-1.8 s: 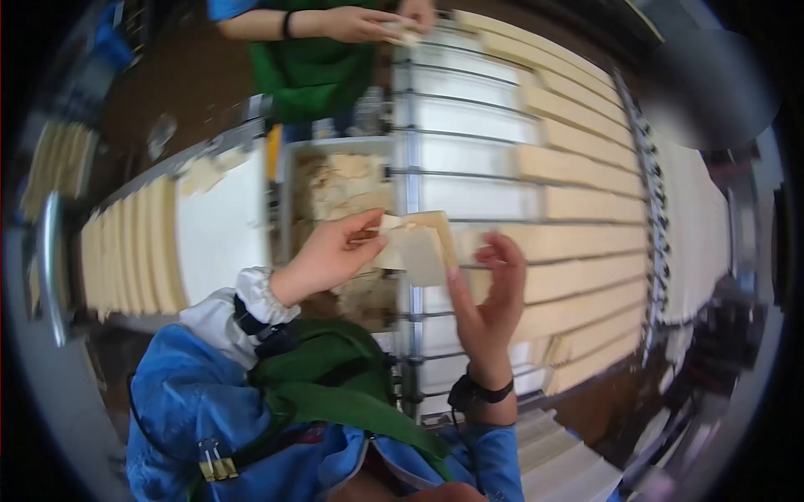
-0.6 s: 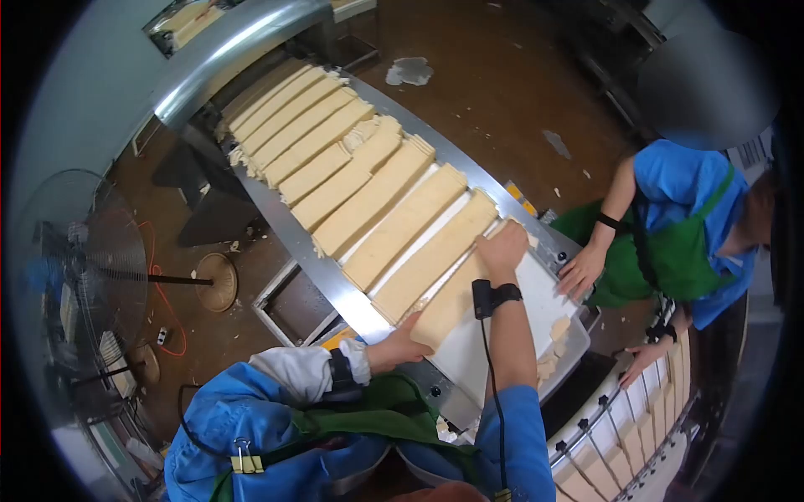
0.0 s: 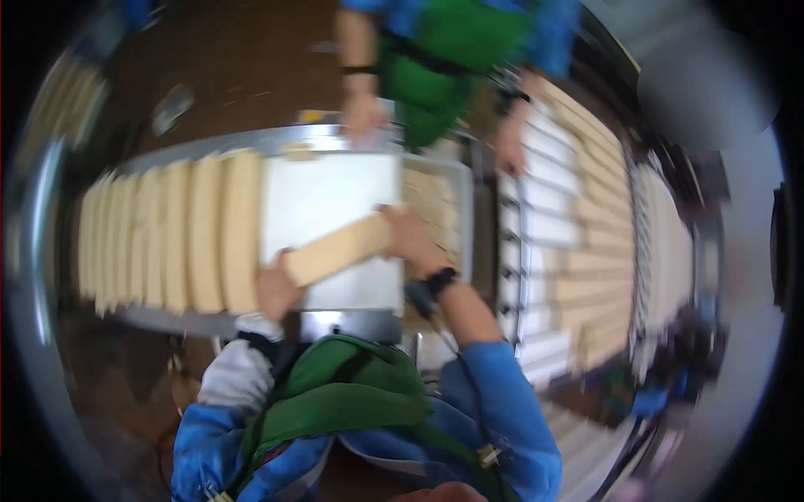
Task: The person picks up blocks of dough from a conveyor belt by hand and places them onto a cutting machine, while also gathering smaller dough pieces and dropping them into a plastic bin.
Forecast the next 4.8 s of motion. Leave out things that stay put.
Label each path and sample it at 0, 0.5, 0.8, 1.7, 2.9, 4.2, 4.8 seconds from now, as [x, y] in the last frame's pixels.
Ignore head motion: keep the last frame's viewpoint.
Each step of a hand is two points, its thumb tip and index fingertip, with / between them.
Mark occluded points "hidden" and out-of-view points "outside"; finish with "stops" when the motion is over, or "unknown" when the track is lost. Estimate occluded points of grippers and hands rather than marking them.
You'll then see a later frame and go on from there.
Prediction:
long dough block: [339, 248] [551, 334] [555, 358] [569, 351] [588, 344] stops
long dough block: [206, 233] [206, 233] [206, 233] [206, 233] [206, 233] [312, 255] [491, 290]
left hand: [306, 281]/[292, 253] [502, 355]/[512, 314] [530, 385]/[532, 356] [536, 356]/[538, 337] [331, 315]/[306, 301] [290, 305]/[275, 268] [419, 304]/[426, 264]
right hand: [382, 245]/[382, 211] [563, 339]/[577, 316] [562, 358]/[568, 335] [589, 328]/[600, 342] [510, 318]/[528, 291] [340, 211]/[362, 185] [519, 303]/[530, 281]

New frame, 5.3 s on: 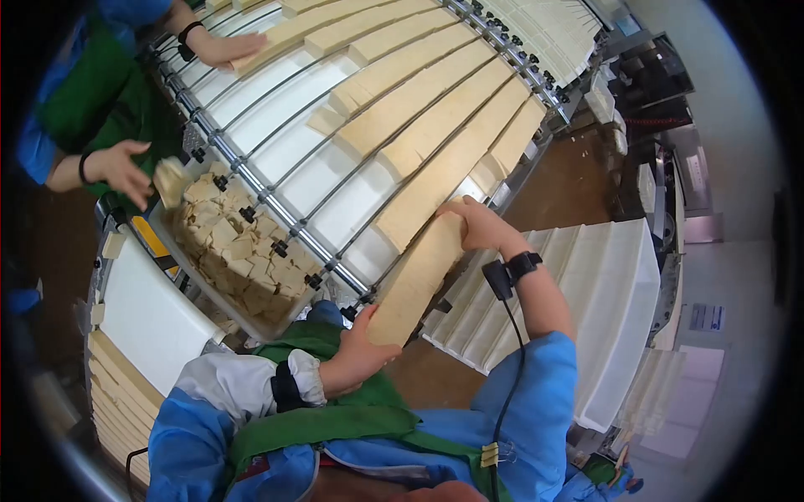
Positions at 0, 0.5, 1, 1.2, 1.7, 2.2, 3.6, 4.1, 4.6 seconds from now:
long dough block: [416, 281] [440, 243] [459, 213] [462, 203] [479, 177] stops
long dough block: [124, 376] [124, 376] [124, 376] [124, 376] [124, 376] [149, 374] [168, 335] [225, 144] [314, 82]
left hand: [396, 350]/[378, 308] [409, 303]/[397, 283] [406, 279]/[405, 273] [364, 295]/[358, 289] [191, 371]/[177, 367] [181, 413]/[164, 410] [174, 372]/[153, 366] [190, 200]/[160, 176] [263, 110]/[249, 106]
right hand: [460, 244]/[439, 209] [468, 173]/[487, 170] [434, 255]/[442, 212] [420, 262]/[428, 215] [250, 283]/[222, 256] [106, 367]/[90, 352] [167, 306]/[149, 289] [264, 123]/[257, 84] [311, 150]/[314, 122]

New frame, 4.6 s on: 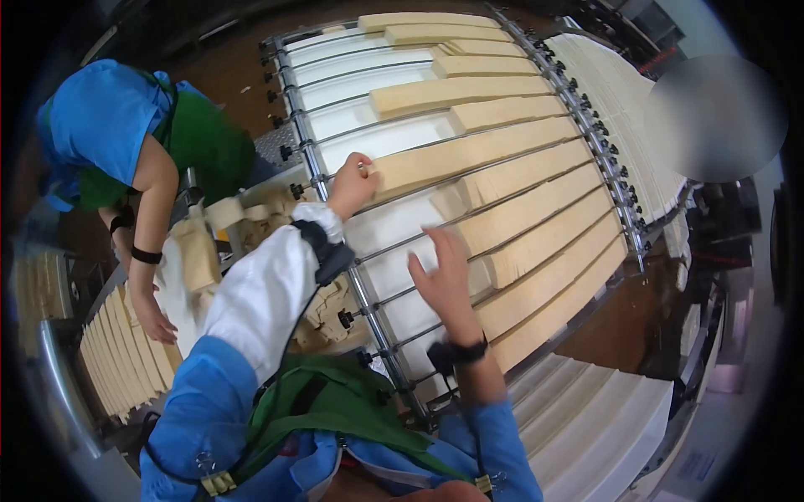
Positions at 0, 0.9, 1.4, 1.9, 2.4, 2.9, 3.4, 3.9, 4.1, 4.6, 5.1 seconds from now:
long dough block: [433, 163] [466, 154] stops
short dough block: [139, 365] [139, 365] [139, 365] [158, 362] [162, 350] [163, 345] [172, 337] [196, 395] [267, 345] [429, 264] [445, 252]
thin square dough slice: [367, 172] [181, 332] hidden hidden hidden hidden hidden hidden hidden hidden hidden
left hand: [378, 177]/[364, 165] [188, 331]/[173, 319] [181, 397]/[165, 389] [172, 392]/[162, 379] [170, 375]/[158, 364] [164, 371]/[147, 358] [186, 351]/[167, 329] [193, 417]/[169, 355] [261, 354]/[244, 319] [418, 291]/[397, 246] [424, 256]/[408, 242]
right hand: [414, 253]/[428, 228] [292, 348]/[284, 335] [145, 353]/[135, 334] [150, 359]/[138, 336] [164, 338]/[163, 312] [178, 341]/[176, 305] [192, 340]/[170, 317] [259, 426]/[244, 388] [304, 368]/[301, 344] [421, 246]/[455, 218] [422, 277]/[439, 251]

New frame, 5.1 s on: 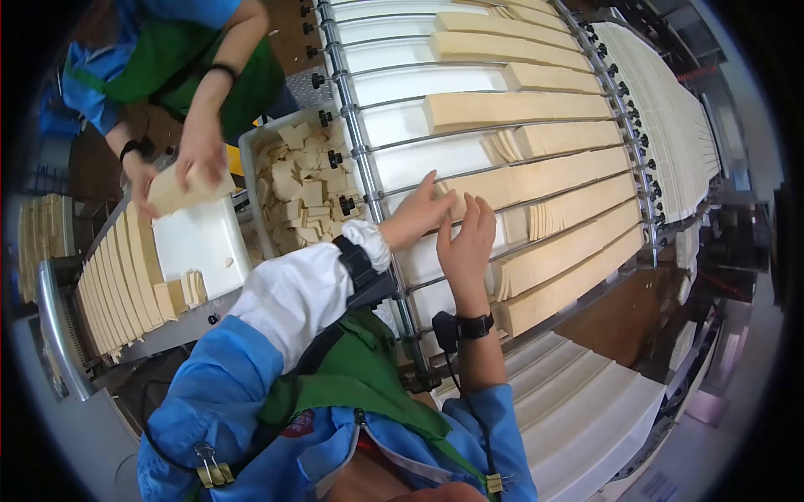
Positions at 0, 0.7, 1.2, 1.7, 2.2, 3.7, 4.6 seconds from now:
short dough block: [475, 192] [536, 138] [536, 138] [536, 138] [536, 138] hidden hidden
long dough block: [142, 266] [142, 266] [142, 266] [142, 266] [142, 266] [190, 250] [224, 225]
small stack of dough slices: [193, 289] [193, 289] [216, 273] [201, 271] [280, 213] hidden hidden
left hand: [452, 196]/[434, 181] [215, 292]/[196, 278] [183, 310]/[160, 300] [180, 298]/[172, 294] [258, 255]/[242, 223] [171, 319]/[166, 293] [195, 276]/[174, 261]
right hand: [447, 217]/[468, 192] [432, 192]/[436, 163] [206, 291]/[189, 255] [177, 298]/[171, 272] [254, 238]/[258, 203] [146, 220]/[146, 191] [214, 201]/[192, 183]

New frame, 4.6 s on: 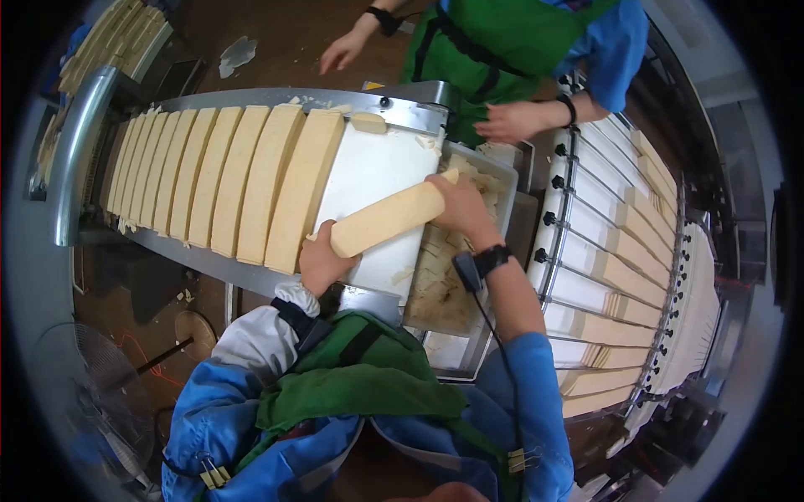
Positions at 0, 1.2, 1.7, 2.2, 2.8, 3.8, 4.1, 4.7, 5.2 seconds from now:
long dough block: [389, 217] [459, 388] [355, 286] [237, 204] [230, 187] [226, 194] [235, 191] [465, 251] [598, 301]
left hand: [356, 257]/[334, 221] [379, 310]/[360, 308] [275, 290]/[249, 275] [207, 240]/[205, 212] [204, 207]/[211, 205] [213, 223]/[218, 201] [216, 241]/[200, 198] [356, 255]/[360, 208] [572, 303]/[580, 269]
right hand: [441, 213]/[430, 179] [511, 374]/[536, 361] [416, 308]/[423, 283] [280, 194]/[274, 165] [286, 173]/[283, 147] [275, 182]/[282, 154] [288, 196]/[281, 148] [503, 258]/[514, 225] [604, 296]/[615, 283]

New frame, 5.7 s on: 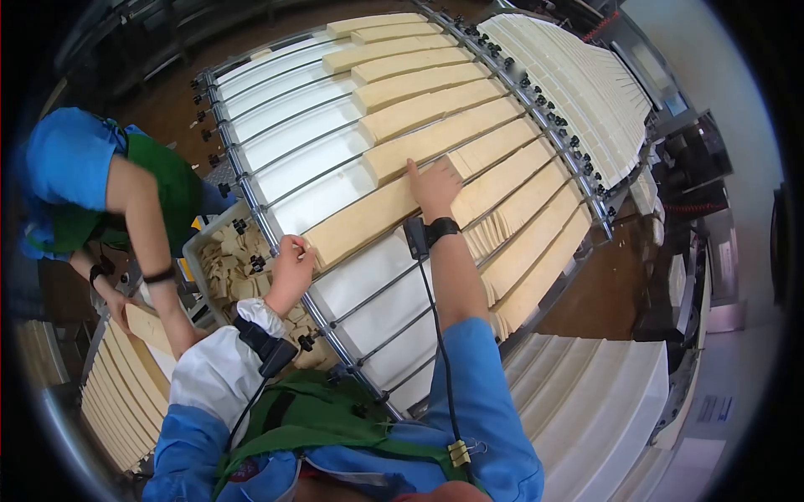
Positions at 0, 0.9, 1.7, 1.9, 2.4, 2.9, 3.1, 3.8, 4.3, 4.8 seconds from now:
long dough block: [364, 221] [460, 203] hidden hidden hidden [469, 206] stops
long dough block: [136, 364] [136, 364] [155, 374] [154, 375] [169, 346] [252, 359] [335, 351] [416, 295] [441, 274] [442, 277]
left hand: [310, 251]/[301, 245] [221, 321]/[208, 316] [189, 425]/[175, 405] [181, 422]/[172, 401] [194, 398]/[173, 383] [227, 398]/[203, 368] [294, 400]/[272, 358] [372, 334]/[358, 309] [394, 319]/[382, 303] [398, 308]/[393, 304]
right hand: [409, 163]/[448, 166] [343, 231]/[359, 188] [130, 340]/[120, 317] [126, 336]/[114, 316] [172, 325]/[155, 284] [304, 342]/[281, 315] [403, 324]/[390, 292] [460, 218]/[497, 220] [487, 208]/[522, 206] [430, 265]/[460, 238]

